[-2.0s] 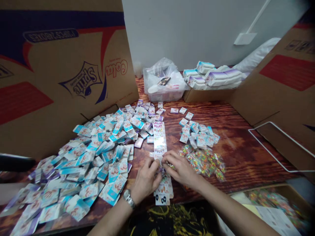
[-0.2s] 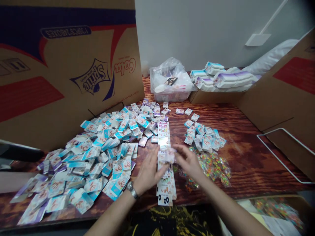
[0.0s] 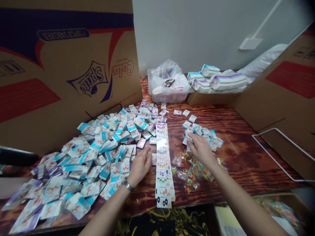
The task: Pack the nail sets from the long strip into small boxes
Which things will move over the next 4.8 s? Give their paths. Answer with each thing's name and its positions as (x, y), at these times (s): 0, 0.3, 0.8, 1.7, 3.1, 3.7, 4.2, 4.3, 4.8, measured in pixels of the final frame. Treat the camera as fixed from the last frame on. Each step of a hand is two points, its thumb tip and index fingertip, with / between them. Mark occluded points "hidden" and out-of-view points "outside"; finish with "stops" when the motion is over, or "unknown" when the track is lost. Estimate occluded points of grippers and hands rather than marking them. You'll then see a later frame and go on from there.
small purple and white box: (173, 152) (179, 145) stops
nail set strip: (163, 164) (163, 164) (163, 172) (165, 162) (158, 166) (167, 171) (181, 160) stops
left hand: (151, 154)/(152, 147) (155, 160)/(157, 153) (157, 165)/(158, 156) (162, 160)/(162, 164) (164, 170)/(160, 156) (165, 174)/(161, 168) (161, 164)/(160, 162) stops
right hand: (186, 144)/(183, 137) (161, 163)/(158, 148) (161, 158)/(158, 148) (169, 143)/(164, 143) (162, 162)/(158, 159) (167, 180)/(164, 180) (181, 160)/(181, 163) (180, 161)/(180, 163) (181, 159)/(179, 157)

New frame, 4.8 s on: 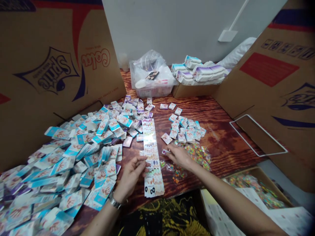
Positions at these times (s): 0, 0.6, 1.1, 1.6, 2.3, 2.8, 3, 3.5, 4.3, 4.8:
nail set strip: (166, 152) (186, 195) (164, 162) (166, 153) (157, 151) (152, 146) (146, 154) (141, 164) hidden hidden
small blue and white box: hidden hidden hidden hidden (107, 121) (122, 144) (132, 163) (137, 166) (143, 170) (149, 167)
left hand: (147, 162)/(146, 159) (143, 160)/(142, 157) (136, 160)/(136, 157) (129, 145)/(132, 137) (116, 129)/(123, 123) (122, 140)/(132, 139) (131, 157)/(141, 157) (142, 166)/(143, 165) (144, 173)/(146, 163) (145, 173)/(149, 158)
right hand: (168, 152)/(166, 151) (188, 199)/(188, 199) (166, 163)/(165, 162) (167, 154)/(166, 153) (158, 153)/(157, 153) (154, 148)/(153, 147) (150, 156)/(147, 154) (147, 165)/(141, 169) (150, 167)/(145, 163) (152, 165)/(149, 161)

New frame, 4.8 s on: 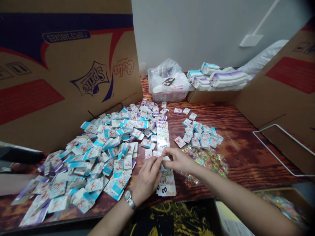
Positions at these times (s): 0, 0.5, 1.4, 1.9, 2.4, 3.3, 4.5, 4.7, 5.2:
left hand: (159, 170)/(164, 156) (161, 171)/(164, 160) (158, 168)/(161, 159) (157, 168)/(156, 154) (157, 167)/(157, 151) (160, 167)/(160, 151) (159, 169)/(164, 153) (158, 171)/(164, 155) (158, 173)/(166, 160)
right hand: (165, 163)/(163, 160) (165, 163)/(162, 159) (163, 160)/(159, 159) (163, 161)/(159, 161) (163, 166)/(158, 156) (167, 162)/(161, 157) (167, 164)/(163, 161) (166, 165)/(164, 161) (165, 170)/(166, 163)

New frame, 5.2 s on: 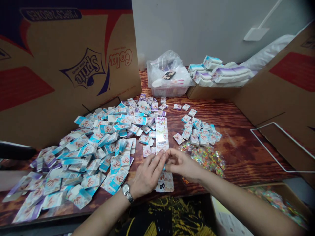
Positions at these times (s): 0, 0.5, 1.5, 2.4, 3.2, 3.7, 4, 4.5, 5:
small blue and white box: (165, 165) (163, 156) hidden hidden hidden hidden hidden hidden hidden
nail set strip: (162, 142) (162, 142) (162, 158) (159, 161) (160, 158) (159, 160) (167, 164) (181, 162) (178, 162)
left hand: (156, 170)/(166, 157) (159, 163)/(161, 148) (160, 168)/(163, 156) (155, 152)/(157, 148) (162, 163)/(159, 150) (159, 159)/(155, 154) (162, 166)/(163, 164) (158, 159)/(158, 155) (141, 146)/(147, 140)
right hand: (164, 168)/(165, 161) (166, 157)/(162, 154) (161, 149)/(160, 148) (164, 175)/(160, 178) (160, 154)/(157, 149) (163, 170)/(158, 167) (167, 166)/(167, 167) (183, 161)/(181, 160) (182, 162)/(181, 164)

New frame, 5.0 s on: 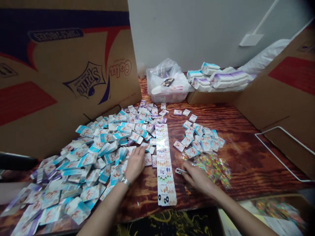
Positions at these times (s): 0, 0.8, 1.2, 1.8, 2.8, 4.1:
nail set strip: (180, 171) (164, 162) (168, 164) (163, 162) hidden hidden
small blue and white box: hidden (153, 162) (154, 162) (157, 161) (160, 168) (160, 168)
left hand: (142, 155)/(148, 148) (152, 169)/(157, 157) (146, 166)/(152, 156) (152, 171)/(156, 159) (154, 176)/(164, 162) (158, 175)/(158, 160)
right hand: (184, 172)/(183, 173) (170, 166)/(162, 162) (168, 167)/(165, 167) (166, 165)/(160, 163) (166, 167)/(163, 167) (165, 167)/(161, 164)

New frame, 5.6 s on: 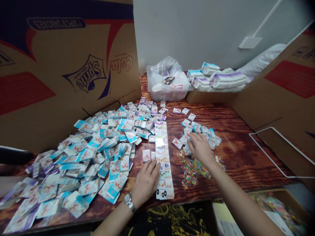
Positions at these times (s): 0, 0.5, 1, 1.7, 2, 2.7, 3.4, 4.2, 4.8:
nail set strip: (163, 159) (162, 162) (159, 166) (159, 167) (158, 163) (168, 167) (180, 186) (185, 173) (174, 161)
left hand: (159, 173)/(162, 164) (161, 173)/(162, 160) (157, 159)/(158, 159) (157, 164)/(159, 158) (159, 166)/(156, 160) (164, 172)/(165, 165) (157, 168)/(158, 163) (144, 161)/(151, 149) (129, 135)/(134, 130)
right hand: (186, 140)/(184, 135) (162, 155)/(158, 152) (166, 163)/(159, 163) (163, 163)/(160, 160) (163, 164)/(159, 164) (174, 165)/(173, 166) (185, 187)/(175, 172) (186, 173)/(185, 174) (173, 163)/(172, 163)

